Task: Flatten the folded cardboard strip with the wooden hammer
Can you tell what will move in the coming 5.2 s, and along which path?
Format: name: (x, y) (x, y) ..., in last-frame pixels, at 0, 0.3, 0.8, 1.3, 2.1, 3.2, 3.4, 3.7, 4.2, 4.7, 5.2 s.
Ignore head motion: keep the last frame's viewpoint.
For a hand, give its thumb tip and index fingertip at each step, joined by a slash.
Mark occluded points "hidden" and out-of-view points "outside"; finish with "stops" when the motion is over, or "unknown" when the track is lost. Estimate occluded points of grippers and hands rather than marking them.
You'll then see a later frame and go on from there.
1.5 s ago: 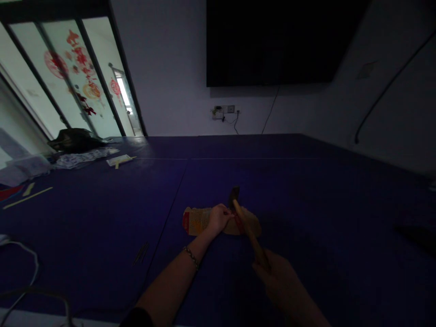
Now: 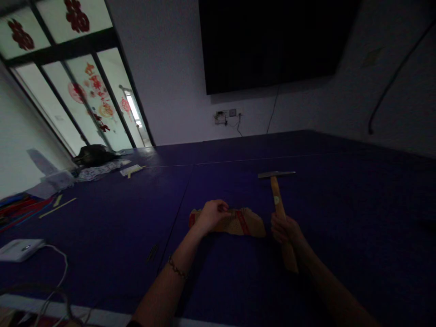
wooden-handled hammer: (280, 211) (275, 212) (274, 212) (275, 212) (274, 213) (266, 220) (266, 219) (256, 235) (248, 236) stops
small dark nail: hidden hidden hidden hidden (171, 232) (232, 213) stops
left hand: (229, 216)/(228, 210) (163, 238)/(164, 242) (151, 252)/(149, 260) (148, 250)/(147, 259) (172, 228)/(169, 231) (230, 218)/(231, 217) stops
right hand: (270, 217)/(274, 221) (266, 219)/(270, 222) (266, 219)/(269, 222) (267, 218)/(271, 221) (266, 220)/(270, 222) (258, 226)/(263, 229) (259, 226)/(262, 229) (256, 255)/(258, 260) (251, 263)/(252, 269) (250, 257)/(251, 264) (251, 261)/(252, 269)

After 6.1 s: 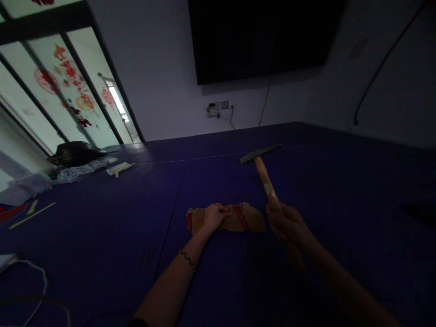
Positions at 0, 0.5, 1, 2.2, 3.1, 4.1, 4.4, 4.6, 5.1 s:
wooden-handled hammer: (272, 195) (277, 203) (277, 203) (273, 204) (265, 210) (252, 227) (246, 233) (246, 226) (242, 232)
small dark nail: hidden hidden hidden (147, 236) (226, 210) stops
left hand: (231, 214)/(229, 214) (229, 215)/(226, 208) (176, 225)/(179, 227) (149, 234)/(149, 238) (224, 213)/(223, 214) stops
right hand: (265, 214)/(267, 215) (268, 211)/(271, 212) (267, 212)/(270, 214) (264, 213)/(266, 216) (254, 218)/(254, 218) (254, 250)/(251, 250) (251, 254)/(251, 258) (248, 251)/(247, 256) (248, 255)/(246, 260)

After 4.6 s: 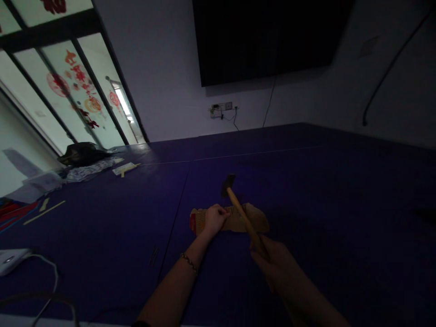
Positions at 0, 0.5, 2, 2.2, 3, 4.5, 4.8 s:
wooden-handled hammer: (250, 227) (246, 234) (277, 208) (277, 208) (276, 208) (269, 213) (267, 214)
left hand: (228, 215)/(227, 216) (228, 216)/(227, 216) (150, 243)/(153, 244) (147, 253)/(149, 258) (152, 254)/(152, 265) (216, 206)/(215, 198) (216, 209)/(218, 203)
right hand: (252, 253)/(251, 257) (252, 256)/(250, 261) (270, 216)/(273, 218) (270, 217)/(272, 218) (269, 218)/(271, 219) (263, 223)/(264, 223) (263, 225)/(264, 226)

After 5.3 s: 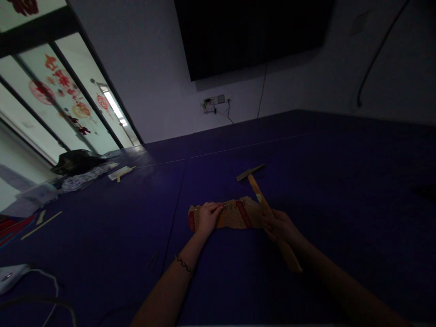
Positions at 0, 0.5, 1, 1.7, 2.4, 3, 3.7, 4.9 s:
wooden-handled hammer: (265, 206) (266, 206) (266, 206) (265, 206) (265, 206) (264, 206) (250, 219) (249, 218)
right hand: (260, 217)/(262, 218) (261, 216)/(263, 218) (260, 217)/(264, 219) (261, 218)/(262, 219) (260, 218)/(262, 219) (260, 219)/(263, 221) (252, 241)/(252, 242) (249, 244)/(251, 244)

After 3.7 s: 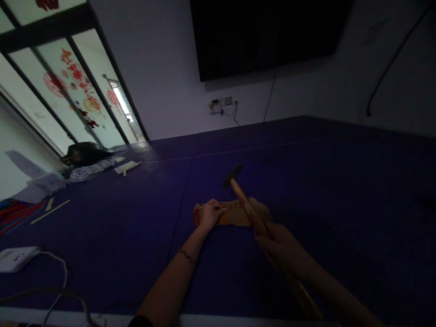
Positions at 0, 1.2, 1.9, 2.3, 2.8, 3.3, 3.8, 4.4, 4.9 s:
wooden-handled hammer: (255, 218) (255, 217) (291, 200) (286, 203) (287, 203) (282, 204) stops
small dark nail: hidden hidden hidden hidden hidden (199, 204) (221, 207) stops
left hand: (227, 210)/(225, 212) (227, 211)/(226, 212) (206, 193)/(206, 187) (150, 252)/(153, 251) (145, 256)/(151, 257) (199, 206)/(201, 207) (220, 209)/(221, 209) stops
right hand: (256, 239)/(256, 240) (254, 241)/(256, 242) (280, 209)/(283, 209) (276, 210)/(279, 213) (277, 210)/(280, 213) (274, 213)/(276, 215) stops

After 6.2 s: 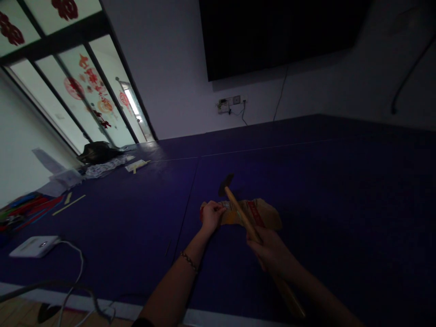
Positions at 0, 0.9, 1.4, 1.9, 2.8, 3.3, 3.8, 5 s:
wooden-handled hammer: (250, 229) (250, 224) (247, 225) (247, 228) (247, 232) (249, 229) (286, 203) (286, 203)
left hand: (225, 209)/(223, 211) (224, 209)/(223, 212) (226, 209)/(226, 212) (227, 210)/(226, 213) (226, 211)/(226, 212) (227, 210)/(227, 212) (229, 212)/(226, 207) (173, 231)/(173, 237)
right hand: (248, 242)/(248, 245) (248, 241)/(247, 243) (247, 243)/(248, 246) (248, 244)/(247, 249) (252, 247)/(253, 254) (252, 247)/(254, 254) (279, 214)/(280, 214) (278, 215)/(279, 215)

